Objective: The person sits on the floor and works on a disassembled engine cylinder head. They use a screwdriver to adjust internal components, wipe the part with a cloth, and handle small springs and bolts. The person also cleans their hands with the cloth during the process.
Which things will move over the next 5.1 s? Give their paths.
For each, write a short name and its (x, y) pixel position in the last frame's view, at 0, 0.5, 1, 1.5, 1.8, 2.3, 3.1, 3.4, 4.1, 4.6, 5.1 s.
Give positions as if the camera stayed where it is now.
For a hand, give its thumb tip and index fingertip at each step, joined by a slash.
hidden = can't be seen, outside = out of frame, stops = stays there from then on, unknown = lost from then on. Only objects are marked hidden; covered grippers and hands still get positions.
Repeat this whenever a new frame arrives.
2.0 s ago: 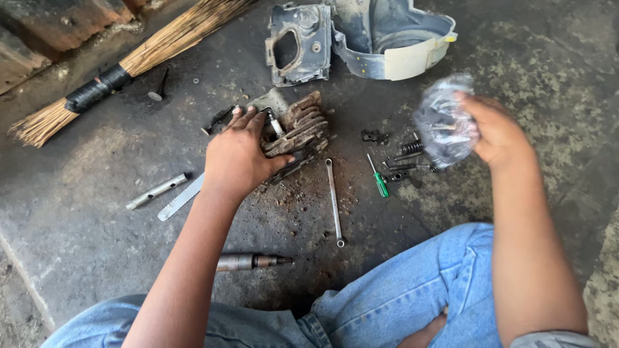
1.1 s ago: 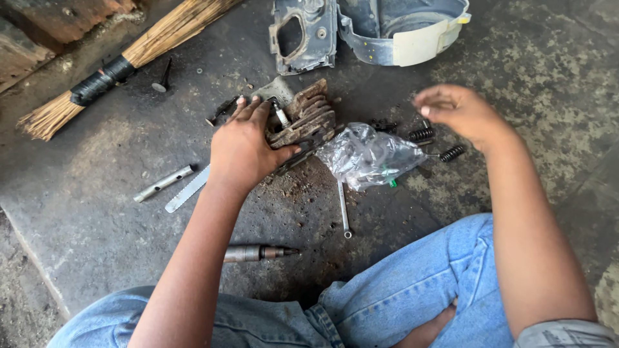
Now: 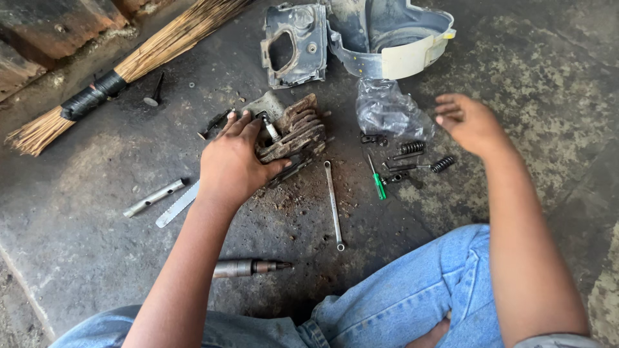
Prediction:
clear plastic bag: (391, 110) (391, 110) (367, 107) (391, 100) (428, 93) (474, 61) (446, 105) stops
dark grey cloth: hidden hidden hidden (400, 100) (445, 89) (453, 110) (554, 152) (437, 246) (365, 299) stops
left hand: (284, 166)/(253, 122) (284, 165)/(254, 122) (285, 165)/(254, 121) (282, 165)/(252, 120) (284, 166)/(252, 120) (283, 167)/(252, 122) (285, 168)/(257, 124) (284, 163)/(254, 121) (282, 163)/(254, 119) (286, 171)/(234, 98) (281, 173)/(237, 98)
right hand: (436, 122)/(436, 104) (426, 110)/(427, 108) (388, 131)/(388, 109) (427, 96)/(423, 93) (460, 75)/(456, 78) (458, 110)/(466, 109) (497, 88)/(496, 82) (406, 225)/(388, 219) (390, 276)/(365, 275) (371, 186)/(380, 169) (329, 208)/(343, 205)

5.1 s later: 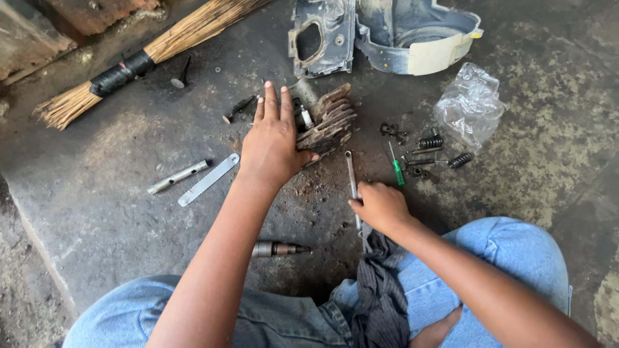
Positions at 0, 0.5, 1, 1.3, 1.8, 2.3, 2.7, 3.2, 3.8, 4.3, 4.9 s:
dark grey cloth: (381, 293) (381, 293) (381, 293) (385, 304) (415, 321) (449, 340) outside stops
silver ring wrench: (353, 189) (363, 186) (278, 237) (196, 233) stops
green-handled screwdriver: (397, 165) (397, 165) (397, 165) (397, 165) (397, 165) (397, 165) (397, 166) (393, 168) (416, 124) (391, 146) (373, 152)
finned engine cylinder head: (317, 120) (313, 122) (317, 126) (319, 125) (317, 123) (318, 123) (323, 124) (319, 131) (328, 142) stops
left hand: (314, 163)/(279, 87) (310, 164)/(287, 77) (311, 164)/(288, 81) (312, 162)/(292, 85) (311, 159)/(291, 76) (310, 165)/(293, 76) (308, 163)/(303, 105) (307, 166)/(303, 109) (299, 170)/(319, 130) (318, 175)/(323, 128) (316, 175)/(325, 128)
right hand: (350, 202)/(363, 200) (359, 194)/(370, 184) (289, 249)/(290, 224) (376, 301)/(368, 283) outside (392, 180)/(415, 178) (401, 174)/(410, 158) (400, 176)/(397, 162) (417, 132)/(413, 118) (387, 155)/(386, 146) (377, 154)/(375, 157)

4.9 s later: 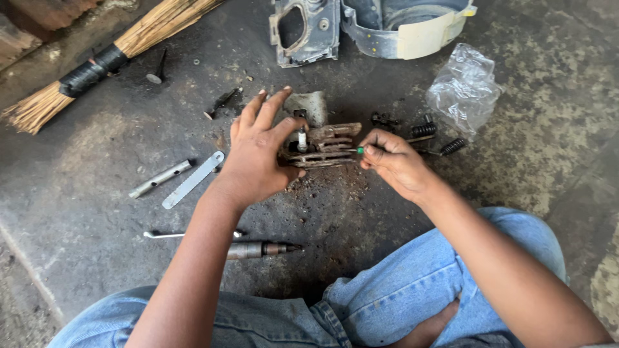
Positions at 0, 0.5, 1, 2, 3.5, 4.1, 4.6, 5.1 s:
green-handled screwdriver: (360, 150) (374, 143) (370, 138) (362, 126) (362, 128) (351, 135) (337, 131) (339, 128)
right hand: (367, 149)/(365, 151) (378, 146)/(383, 137) (358, 145)/(370, 142) (370, 125)/(382, 126) (373, 124)/(378, 135) (367, 126)/(366, 135) (327, 143)/(341, 142) (352, 128)/(367, 136)

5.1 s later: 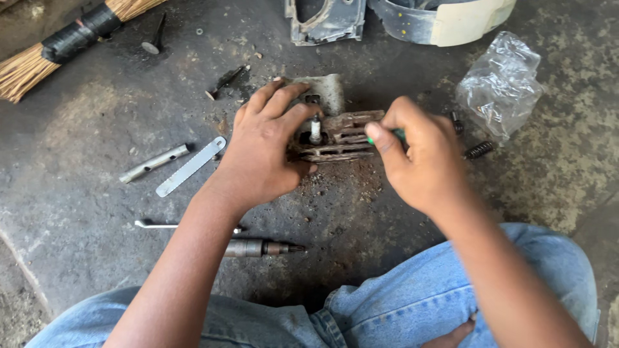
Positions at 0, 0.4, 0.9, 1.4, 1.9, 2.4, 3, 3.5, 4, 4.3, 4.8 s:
green-handled screwdriver: (375, 139) (375, 139) (375, 138) (375, 137) (374, 143) (371, 148) (372, 148) (380, 148) (384, 147) (397, 142) (427, 129)
right hand: (377, 127)/(392, 138) (371, 136)/(388, 142) (353, 130)/(372, 140) (368, 124)/(389, 129) (393, 113)/(404, 130) (396, 116)/(401, 132) (388, 129)/(389, 132) (401, 118)/(389, 137) (415, 115)/(400, 134) (358, 131)/(366, 139) (480, 76)/(465, 99)

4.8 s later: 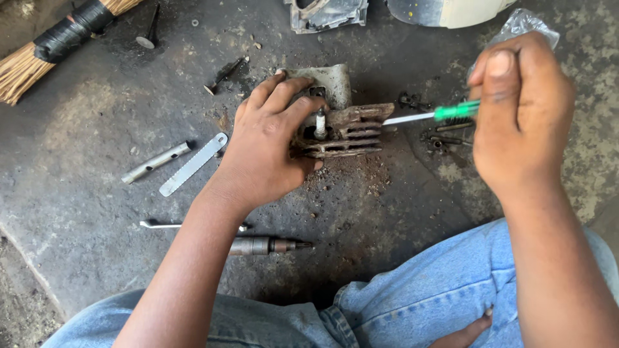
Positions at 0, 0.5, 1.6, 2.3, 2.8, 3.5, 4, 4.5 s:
green-handled screwdriver: (437, 114) (391, 131) (396, 137) (419, 131) (438, 126) (394, 130) (414, 122) (399, 132)
left hand: (314, 165)/(321, 100) (316, 165)/(322, 100) (315, 164)/(321, 102) (314, 164)/(314, 93) (310, 167)/(316, 102) (302, 170)/(310, 109) (306, 170)/(310, 105) (300, 168)/(309, 108)
right hand: (495, 54)/(478, 80) (413, 95)/(412, 105) (383, 144)/(389, 145) (486, 97)/(473, 110) (425, 128)/(439, 127) (386, 133)/(394, 137) (408, 131)/(423, 127) (391, 137)/(405, 137)

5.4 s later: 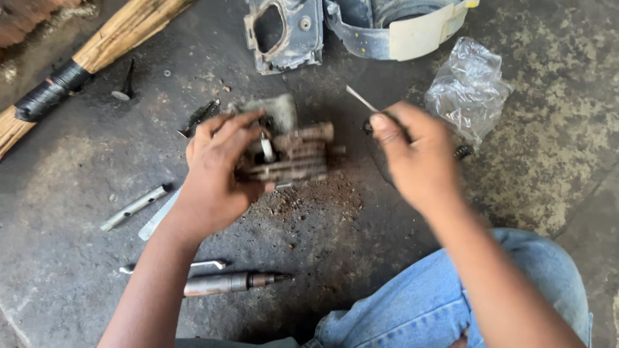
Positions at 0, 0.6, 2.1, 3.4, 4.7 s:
green-handled screwdriver: (377, 111) (366, 161) (399, 143) stops
finned engine cylinder head: (277, 143) (280, 153) (277, 159) (286, 167) (293, 163)
left hand: (271, 192)/(264, 136) (267, 202)/(276, 148) (223, 146)/(260, 177) (254, 150)/(245, 150) (306, 171)/(249, 145)
right hand: (374, 119)/(375, 133) (364, 168)/(370, 162) (332, 150)/(312, 178) (321, 170)/(324, 106) (317, 157)/(346, 107)

